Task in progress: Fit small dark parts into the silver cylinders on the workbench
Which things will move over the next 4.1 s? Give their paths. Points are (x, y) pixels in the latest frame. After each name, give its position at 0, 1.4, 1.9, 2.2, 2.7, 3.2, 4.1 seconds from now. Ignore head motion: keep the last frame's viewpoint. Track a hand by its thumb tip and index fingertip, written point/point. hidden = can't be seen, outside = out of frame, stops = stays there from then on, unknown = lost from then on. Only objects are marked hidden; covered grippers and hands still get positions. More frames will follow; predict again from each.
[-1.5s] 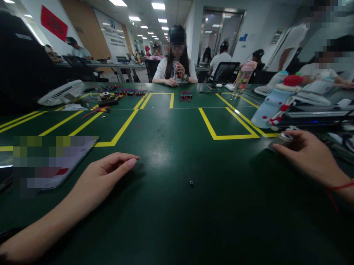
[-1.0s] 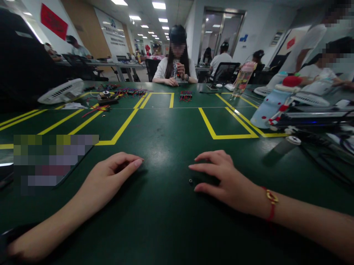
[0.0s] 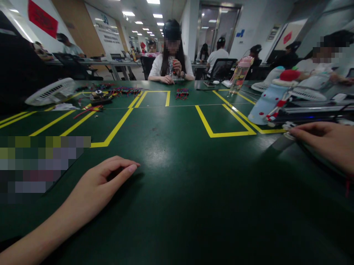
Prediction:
silver cylinder: (283, 143) (279, 139) (190, 176) (193, 176) (197, 173) (280, 142) (277, 142)
small dark ring-shaped part: hidden hidden (191, 171) (190, 174) (189, 179) (188, 184) (188, 184)
left hand: (137, 169)/(138, 167) (138, 169)/(140, 169) (145, 169)/(147, 168) (192, 170)/(196, 171) (192, 184)/(190, 182) (125, 156)/(127, 158) (132, 159)/(131, 164)
right hand: (292, 132)/(297, 132) (274, 147)/(285, 134) (194, 193)/(189, 167) (193, 192)/(194, 164) (197, 186)/(195, 166) (274, 141)/(279, 130) (284, 134)/(287, 133)

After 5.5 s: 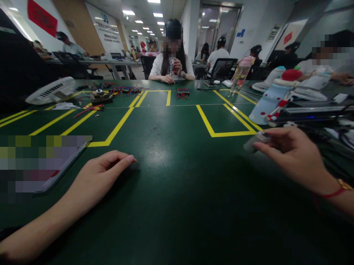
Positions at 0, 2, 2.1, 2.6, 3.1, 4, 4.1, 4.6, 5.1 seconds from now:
silver cylinder: (256, 142) (281, 143) (281, 143) (281, 143) (281, 143) (281, 140) (272, 137) (195, 173) (200, 172)
small dark ring-shaped part: (190, 183) (190, 183) (190, 183) hidden hidden hidden hidden (196, 170) (194, 174)
right hand: (256, 148)/(263, 136) (255, 151)/(266, 130) (228, 170)/(224, 149) (279, 132)/(275, 128) (290, 134)/(291, 133) (278, 142)/(284, 135) (269, 143)/(274, 133) (196, 190)/(191, 165) (201, 185)/(197, 160)

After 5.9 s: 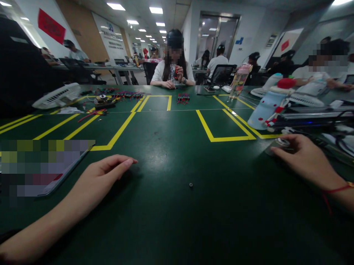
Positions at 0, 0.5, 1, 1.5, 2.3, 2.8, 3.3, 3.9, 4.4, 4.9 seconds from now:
silver cylinder: (277, 146) (276, 147) (276, 147) (276, 147) (192, 182) (195, 181) (211, 168) (281, 145) stops
left hand: (135, 160)/(136, 163) (134, 163)/(135, 166) (135, 164)/(136, 167) (135, 165)/(136, 169) (139, 163)/(138, 167) (197, 174)/(198, 178) (190, 183)/(192, 180) (137, 160)/(137, 162) (139, 163)/(139, 165) (139, 165)/(139, 166)
right hand: (271, 148)/(281, 137) (201, 179)/(198, 176) (288, 142)/(291, 140) (283, 141)/(286, 140) (197, 197)/(192, 178) (195, 198)/(195, 165) (212, 172)/(209, 155) (241, 162)/(244, 142) (263, 143)/(262, 140) (288, 139)/(290, 137)

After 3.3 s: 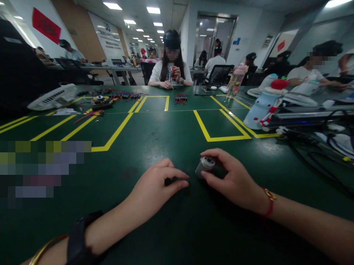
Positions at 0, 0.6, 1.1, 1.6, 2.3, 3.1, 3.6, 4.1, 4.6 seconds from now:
silver cylinder: (205, 167) (271, 144) (271, 144) (271, 144) (271, 144) (266, 143) (191, 180) (193, 180) (222, 156)
small dark ring-shaped part: (187, 185) (187, 185) hidden hidden hidden hidden (192, 177) (189, 182) (186, 187)
left hand: (186, 182)/(188, 179) (134, 161)/(134, 162) (136, 163)/(136, 165) (136, 165)/(136, 166) (137, 165)/(137, 167) (139, 165)/(138, 168) (142, 164)/(143, 166) (188, 170)/(189, 170) (173, 177)/(173, 170)
right hand: (207, 171)/(204, 154) (236, 161)/(239, 141) (256, 142)/(255, 140) (281, 138)/(283, 136) (277, 138)/(279, 136) (263, 146)/(270, 137) (192, 195)/(188, 172) (193, 193)/(191, 163) (219, 161)/(221, 148)

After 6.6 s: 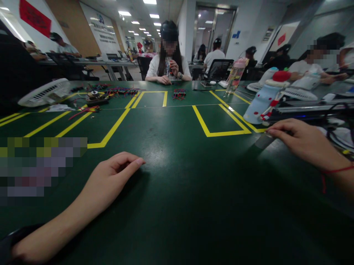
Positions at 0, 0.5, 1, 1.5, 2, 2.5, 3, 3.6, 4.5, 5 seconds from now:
silver cylinder: (265, 140) (265, 140) (265, 140) (265, 140) (265, 140) (265, 139) (192, 175) (198, 172) (275, 140) (275, 140)
small dark ring-shaped part: hidden hidden hidden hidden hidden hidden (192, 171) (189, 175) (185, 181) hidden
left hand: (145, 160)/(144, 165) (145, 161)/(143, 167) (144, 161)/(143, 166) (144, 162)/(143, 167) (144, 162)/(143, 168) (145, 162)/(144, 167) (148, 161)/(146, 166) (185, 168)/(187, 168) (138, 159)/(139, 162) (138, 162)/(140, 165)
right hand: (272, 131)/(269, 132) (271, 130)/(267, 130) (274, 129)/(271, 130) (273, 131)/(270, 129) (273, 132)/(273, 131) (267, 141)/(271, 132) (193, 189)/(190, 170) (197, 185)/(193, 162) (257, 141)/(271, 122) (201, 173)/(191, 175)

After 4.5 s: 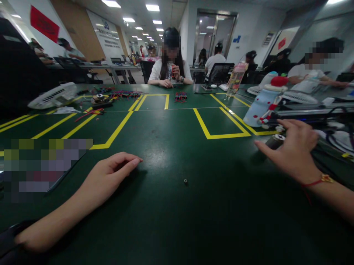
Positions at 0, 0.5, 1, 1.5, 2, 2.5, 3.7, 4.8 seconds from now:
silver cylinder: (274, 142) (274, 142) (274, 142) (274, 142) (274, 142) (270, 141) (196, 174) (275, 140)
left hand: (141, 160)/(141, 163) (141, 163)/(142, 166) (141, 161)/(140, 163) (140, 162)/(140, 165) (140, 162)/(140, 164) (141, 161)/(141, 164) (185, 175)/(186, 175) (147, 158)/(146, 162)
right hand: (255, 144)/(268, 125) (201, 173)/(191, 175) (279, 136)/(277, 131) (279, 134)/(280, 132) (276, 136)/(280, 130) (267, 145)/(275, 135) (196, 188)/(196, 169) (189, 184)/(185, 177)

